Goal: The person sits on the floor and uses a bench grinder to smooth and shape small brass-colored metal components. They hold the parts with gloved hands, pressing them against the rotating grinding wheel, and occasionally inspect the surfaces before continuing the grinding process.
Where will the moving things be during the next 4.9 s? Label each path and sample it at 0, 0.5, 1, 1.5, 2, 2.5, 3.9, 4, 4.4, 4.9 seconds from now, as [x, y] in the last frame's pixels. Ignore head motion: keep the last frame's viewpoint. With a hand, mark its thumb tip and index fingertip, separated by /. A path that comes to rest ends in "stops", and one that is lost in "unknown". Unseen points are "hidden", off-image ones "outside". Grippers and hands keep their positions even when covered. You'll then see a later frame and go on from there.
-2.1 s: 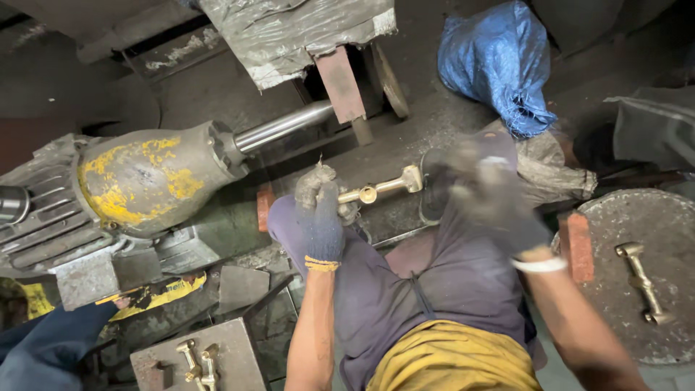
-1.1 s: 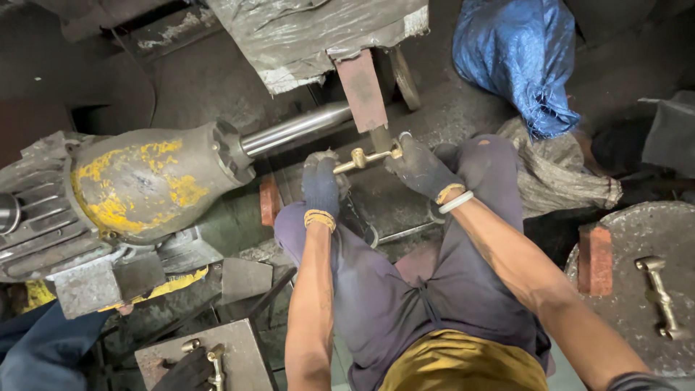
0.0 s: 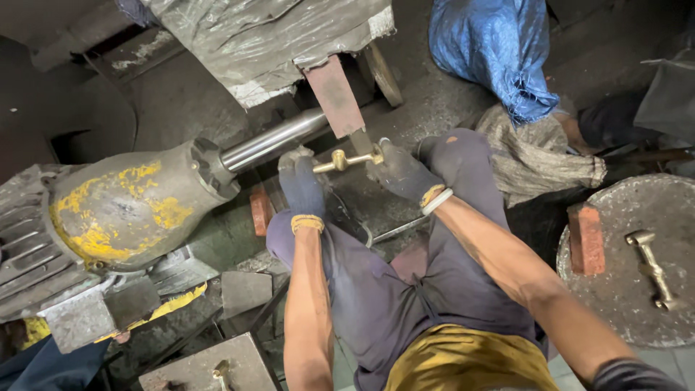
brass faucet body (first): [342, 162] [340, 169] [341, 164] [361, 200] [385, 269] [369, 211] [347, 165] stops
left hand: [302, 158]/[305, 154] [304, 165]/[306, 162] [306, 159]/[310, 161] [318, 203]/[314, 194] [331, 276]/[331, 270] [352, 244]/[339, 227] [312, 160]/[317, 158] stops
right hand: [368, 163]/[378, 160] [367, 169]/[377, 165] [366, 165]/[376, 166] [386, 200]/[388, 188] [421, 241]/[420, 236] [408, 184]/[392, 165] [389, 146]/[382, 160] [389, 150]/[381, 156] [384, 156]/[382, 165] [385, 154]/[383, 162]

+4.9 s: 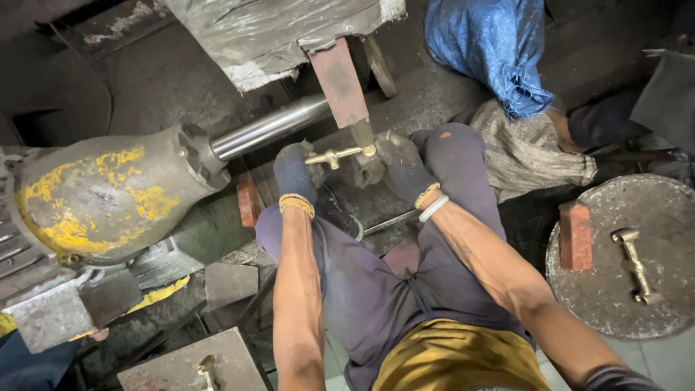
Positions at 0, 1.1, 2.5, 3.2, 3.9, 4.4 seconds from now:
brass faucet body (first): [333, 156] [384, 279] [338, 171] [338, 178] [353, 290] outside
left hand: [302, 147]/[306, 149] [344, 278]/[344, 273] [305, 156]/[303, 152] [305, 160]/[303, 158] [331, 294]/[307, 289] [211, 379]/[198, 383]
right hand: [378, 142]/[375, 151] [441, 219]/[434, 216] [384, 150]/[374, 150] [383, 153]/[372, 148] [416, 209]/[404, 199] [359, 238]/[354, 219]

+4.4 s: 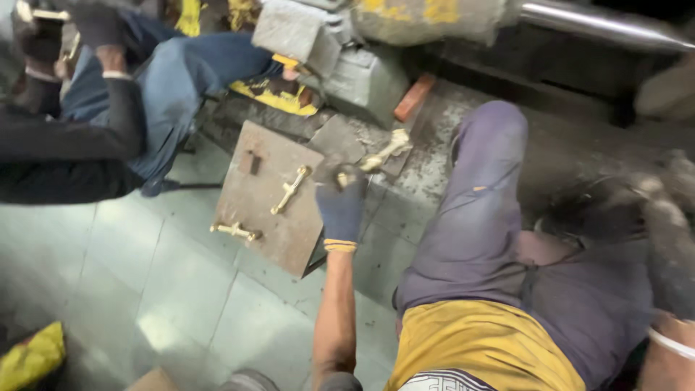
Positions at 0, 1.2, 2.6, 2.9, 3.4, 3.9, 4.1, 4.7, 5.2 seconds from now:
brass faucet body (first): [375, 161] hidden hidden hidden hidden [282, 197] stops
brass faucet body (second): hidden outside outside outside outside outside outside outside [587, 180]
left hand: [354, 171]/[346, 163] [620, 188]/[623, 180] outside/[691, 285] outside outside [670, 286]/[688, 266] outside [637, 218]/[639, 202] [522, 145]/[524, 143]
right hand: [632, 184]/[639, 167] outside [660, 364]/[679, 348] outside outside outside outside outside outside

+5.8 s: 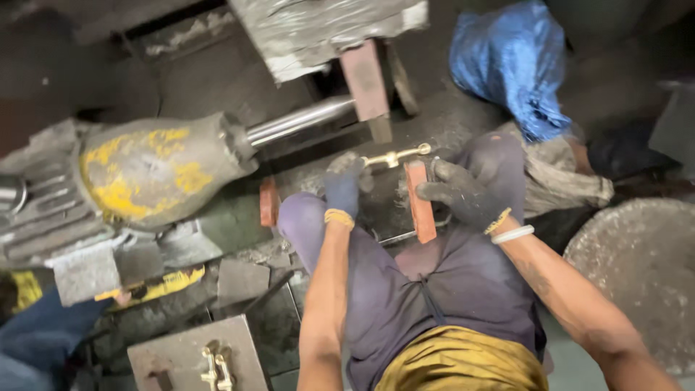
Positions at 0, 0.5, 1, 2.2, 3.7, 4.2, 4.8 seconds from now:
brass faucet body (second): [392, 157] [397, 142] [400, 141] [426, 182] [399, 140] stops
orange polishing compound bar: [420, 202] [384, 183] [389, 183] [613, 256] stops
left hand: [361, 160]/[362, 165] [362, 152]/[356, 144] [364, 151]/[359, 144] [372, 190]/[378, 180] [356, 145]/[364, 153] [355, 144]/[368, 160] [360, 143]/[372, 158]
right hand: [421, 191]/[413, 180] [381, 174]/[377, 169] [389, 176]/[385, 162] [453, 176]/[455, 157] [417, 124]/[413, 130] [418, 127]/[416, 136] [417, 123]/[418, 137]

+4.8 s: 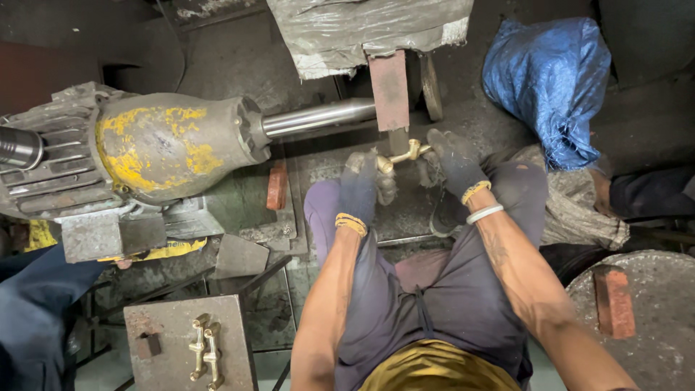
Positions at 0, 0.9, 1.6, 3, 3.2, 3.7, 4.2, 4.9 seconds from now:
brass faucet body (second): [412, 152] [409, 155] [417, 162] [411, 157] [414, 157] [411, 158] [412, 202] [400, 162]
left hand: [372, 155]/[382, 172] [371, 158]/[382, 172] [371, 155]/[374, 163] [365, 150]/[375, 161] [365, 149]/[376, 159] [364, 150]/[377, 164] [349, 205]/[360, 193] [354, 165]/[361, 164]
right hand: [433, 137]/[431, 152] [431, 144]/[431, 150] [436, 171]/[438, 148] [423, 156]/[426, 153] [432, 155]/[433, 150] [425, 153]/[427, 152] [439, 211]/[439, 198] [414, 155]/[414, 156]

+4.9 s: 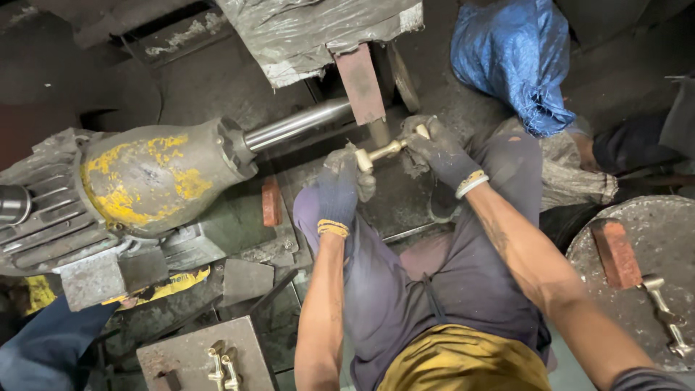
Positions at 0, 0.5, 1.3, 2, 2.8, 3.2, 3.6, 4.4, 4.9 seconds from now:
brass faucet body (second): [394, 147] [405, 139] [401, 140] [398, 138] [424, 171] [433, 215] [409, 160] [398, 145] [405, 143]
left hand: [350, 157]/[356, 156] [367, 141]/[379, 156] [365, 144]/[376, 154] [361, 143]/[374, 153] [367, 175]/[376, 177] [375, 191]/[388, 203] [361, 153]/[369, 160] [355, 144]/[365, 149] [360, 143]/[371, 150]
right hand: [406, 138]/[407, 139] [420, 129]/[418, 126] [412, 122]/[412, 130] [419, 136]/[408, 125] [449, 161]/[450, 141] [460, 242]/[464, 192] [427, 163]/[431, 146] [409, 142]/[412, 131] [422, 133]/[429, 133]

